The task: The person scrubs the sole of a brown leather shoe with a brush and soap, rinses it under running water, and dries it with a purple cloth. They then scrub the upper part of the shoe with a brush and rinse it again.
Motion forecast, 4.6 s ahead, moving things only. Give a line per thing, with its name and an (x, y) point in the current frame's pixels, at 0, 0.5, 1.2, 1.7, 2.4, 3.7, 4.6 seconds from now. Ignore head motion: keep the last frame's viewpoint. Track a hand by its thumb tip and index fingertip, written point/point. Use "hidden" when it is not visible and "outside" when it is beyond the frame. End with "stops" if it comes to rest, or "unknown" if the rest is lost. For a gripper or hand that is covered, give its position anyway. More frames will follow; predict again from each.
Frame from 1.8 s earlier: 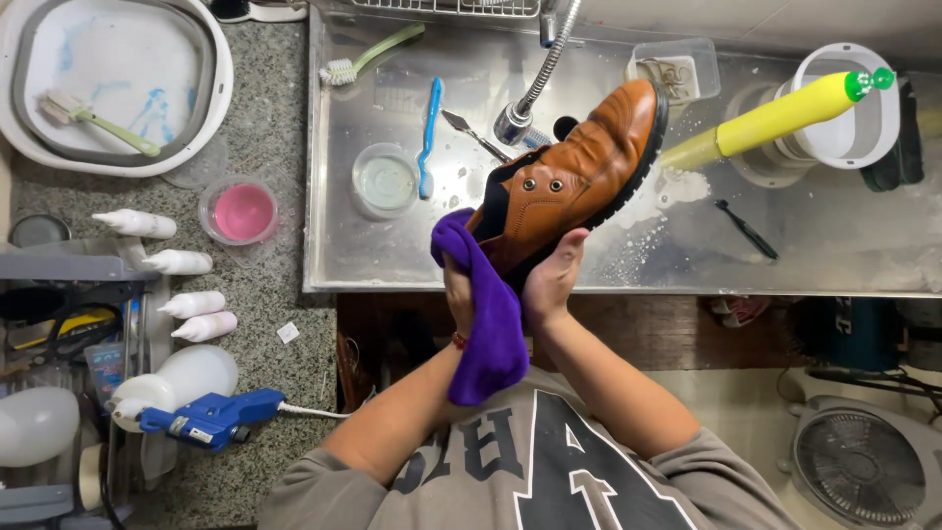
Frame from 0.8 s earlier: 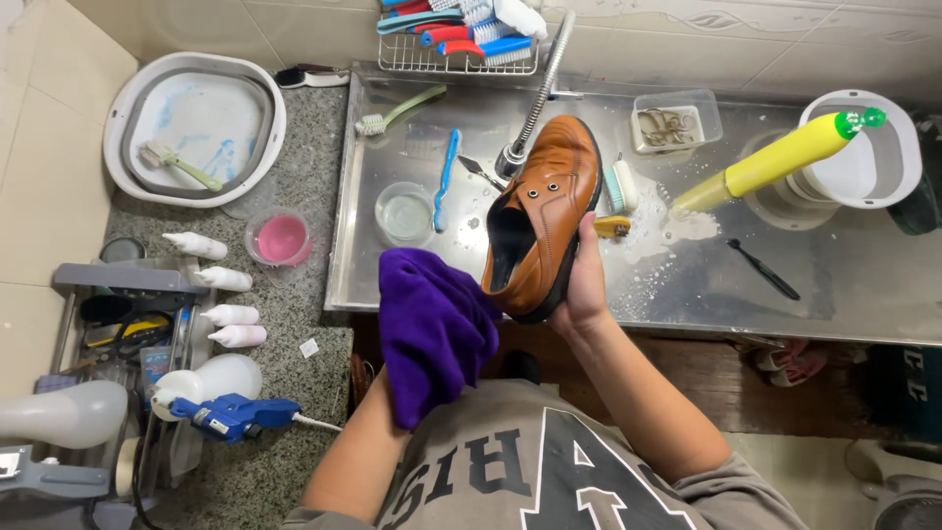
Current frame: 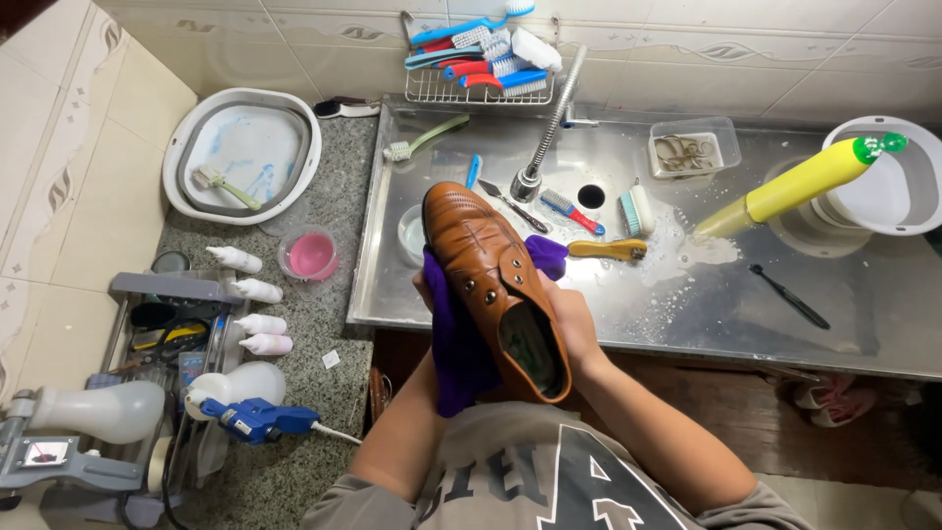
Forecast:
brown leather shoe: (495, 287) (444, 287) (510, 295) (479, 275) (457, 348) (445, 329) (524, 315)
purple cloth: (459, 346) (521, 287) (576, 334) (521, 348) (503, 300) (540, 343) (567, 285)
left hand: (497, 282)/(488, 277) (479, 281)/(478, 281) (431, 271)/(448, 283) (488, 317)/(473, 245) (441, 306)/(453, 284) (401, 317)/(419, 279) (547, 369)/(504, 269)
right hand: (539, 280)/(513, 289) (565, 291)/(567, 281) (543, 320)/(548, 277) (551, 318)/(551, 264) (516, 341)/(508, 330) (534, 378)/(533, 371) (549, 276)/(543, 267)

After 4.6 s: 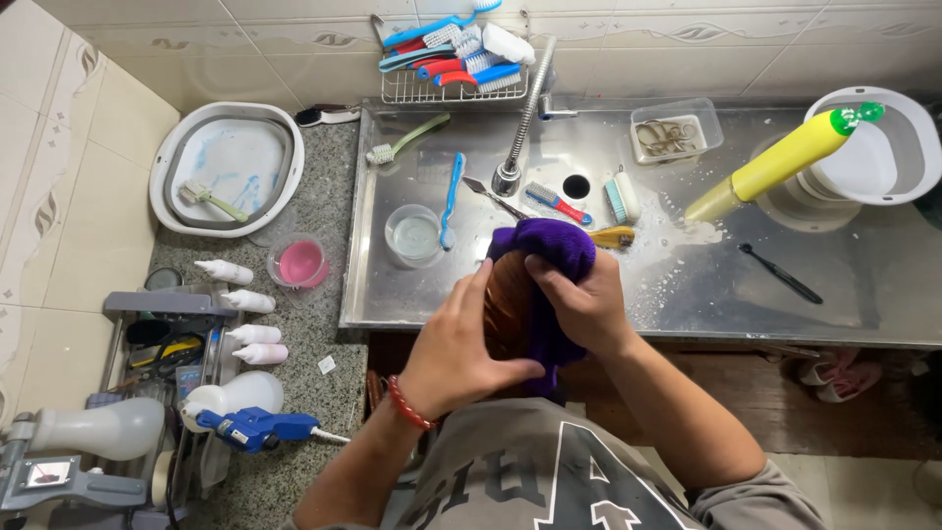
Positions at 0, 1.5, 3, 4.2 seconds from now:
brown leather shoe: (509, 306) (416, 295) (380, 229) (411, 213)
purple cloth: (551, 272) (471, 277) (485, 269) (548, 278)
left hand: (537, 359)/(487, 262) (427, 325)/(435, 269) (319, 226)/(351, 203) (323, 199)/(375, 176)
right hand: (531, 265)/(525, 256) (461, 342)/(445, 311) (476, 350)/(462, 293) (533, 327)/(546, 256)

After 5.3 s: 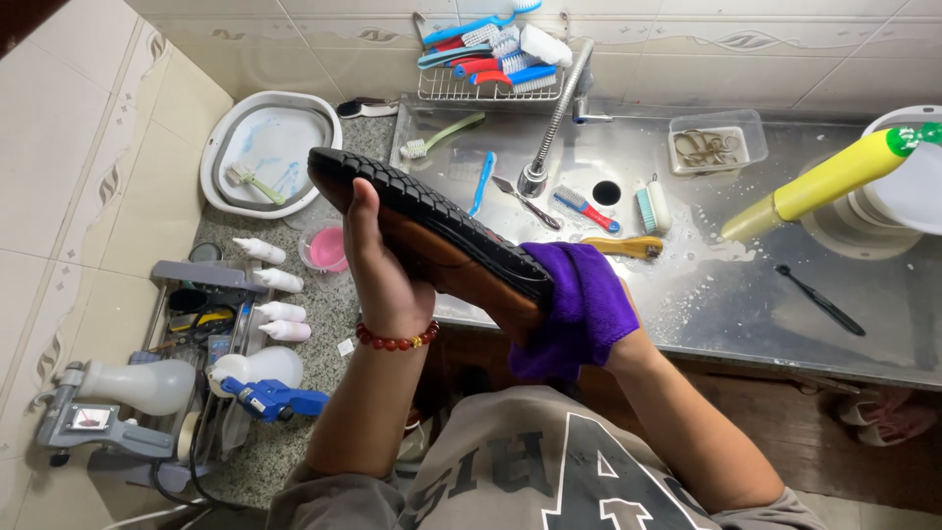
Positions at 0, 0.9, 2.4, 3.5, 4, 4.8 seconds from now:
brown leather shoe: (439, 238) (441, 250) (471, 299) (530, 241) (517, 262) (336, 358)
purple cloth: (577, 306) (579, 320) (612, 347) (528, 365) (486, 350) (443, 347)
left hand: (351, 190)/(379, 171) (369, 222)/(370, 189) (371, 211)/(429, 218) (477, 307)/(507, 306) (417, 322)/(432, 305) (310, 442)/(315, 405)
right hand: (516, 351)/(530, 244) (548, 315)/(555, 263) (553, 354)/(549, 307) (532, 321)/(527, 302) (546, 357)/(536, 341) (390, 424)/(375, 422)

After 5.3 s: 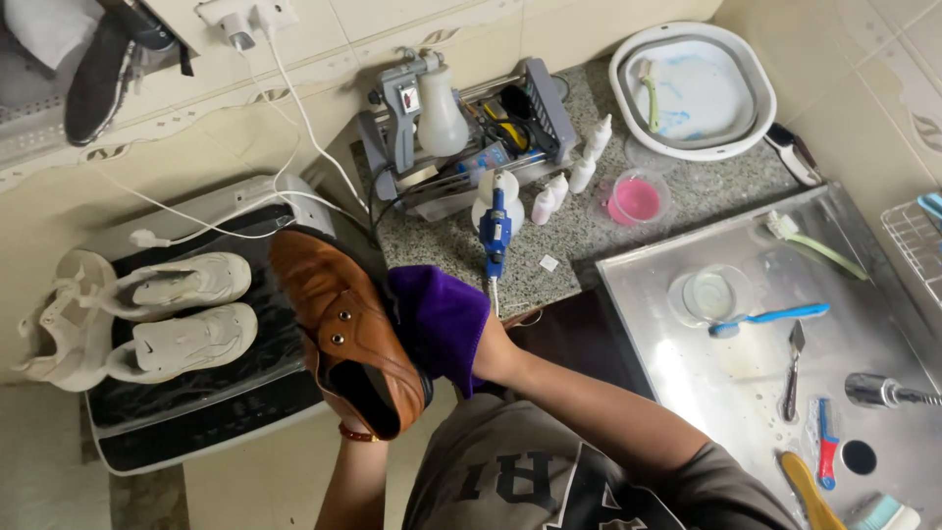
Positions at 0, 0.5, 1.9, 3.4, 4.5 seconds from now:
brown leather shoe: (347, 327) (324, 327) outside (728, 412) (701, 420)
purple cloth: (439, 317) (436, 285) (461, 293) stops
left hand: (312, 349)/(350, 317) (272, 338)/(343, 292) (804, 481)/(830, 515) (696, 384)/(698, 374) (697, 381)/(702, 397)
right hand: (423, 331)/(423, 320) (452, 303)/(449, 291) outside (726, 432)/(735, 446) (796, 474)/(826, 486)

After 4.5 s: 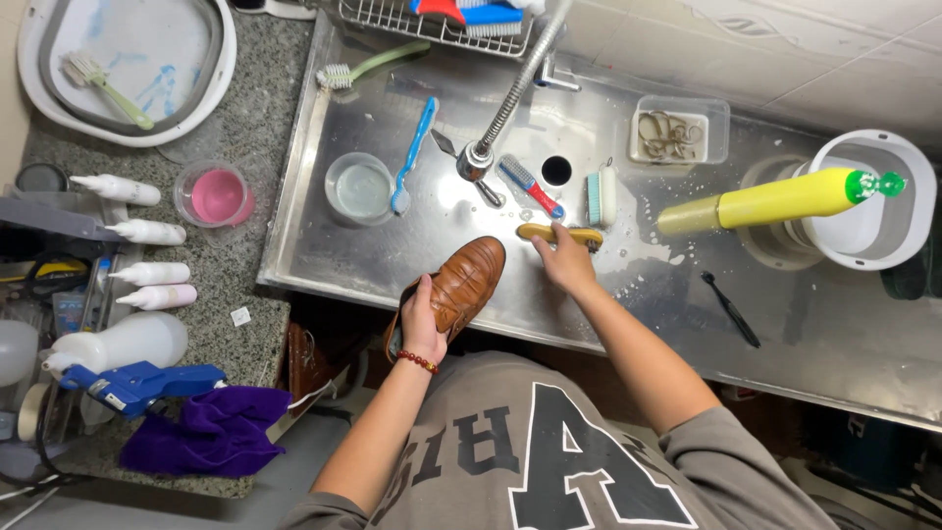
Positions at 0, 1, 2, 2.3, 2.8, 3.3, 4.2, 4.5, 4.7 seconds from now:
brown leather shoe: (458, 290) (374, 291) (417, 294) (411, 311) (425, 314) (429, 310) stops
wooden-handled brush: (559, 234) (509, 157) (603, 132) (613, 83) (566, 220) (564, 234) (560, 216) (552, 226) (567, 229)
flexible metal faucet spout: (518, 88) (527, 78) (589, 83) stops
left hand: (423, 275)/(444, 273) (310, 305)/(352, 278) (357, 304)/(400, 287) (355, 324)/(399, 303) (369, 323)/(406, 306) (378, 310)/(413, 297) (387, 311)/(408, 301) stops
right hand: (536, 241)/(556, 223) (483, 154)/(489, 152) (607, 112)/(586, 123) (619, 65)/(586, 74) (559, 205)/(553, 195) (564, 214)/(553, 214) (568, 180)/(547, 199) (569, 175)/(535, 193) (560, 183)/(540, 188)

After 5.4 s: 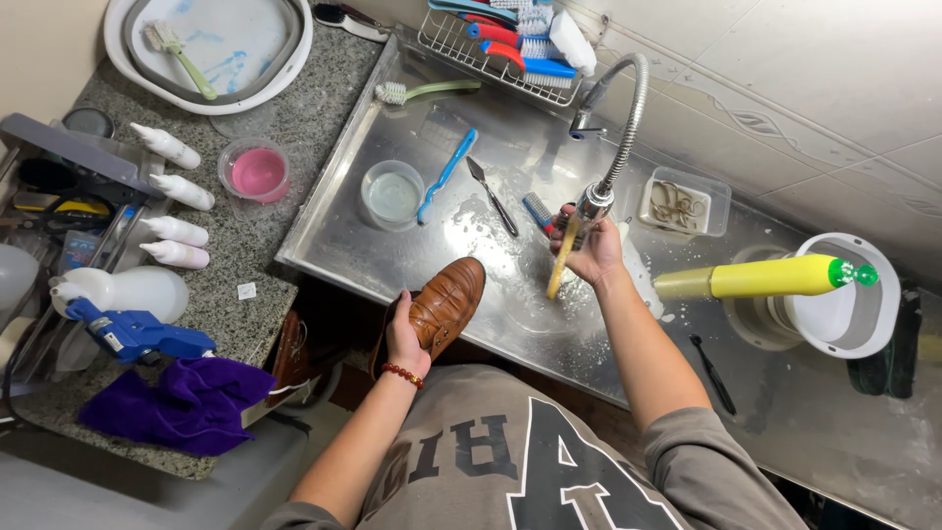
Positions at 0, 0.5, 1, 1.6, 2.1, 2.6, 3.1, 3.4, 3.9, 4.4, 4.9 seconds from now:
wooden-handled brush: (564, 255) (570, 254) (573, 260) (574, 266) (563, 265) (565, 261) (564, 254) (568, 260) (573, 273) (570, 251) (596, 239)
right hand: (589, 208)/(567, 209) (574, 212)/(567, 209) (577, 209)/(571, 216) (575, 218)/(562, 225) (564, 221)/(559, 216) (559, 227)/(566, 209) (569, 215)/(561, 204) (571, 218)/(561, 207) (577, 220)/(558, 238) (564, 217)/(558, 202) (567, 203)/(574, 159)

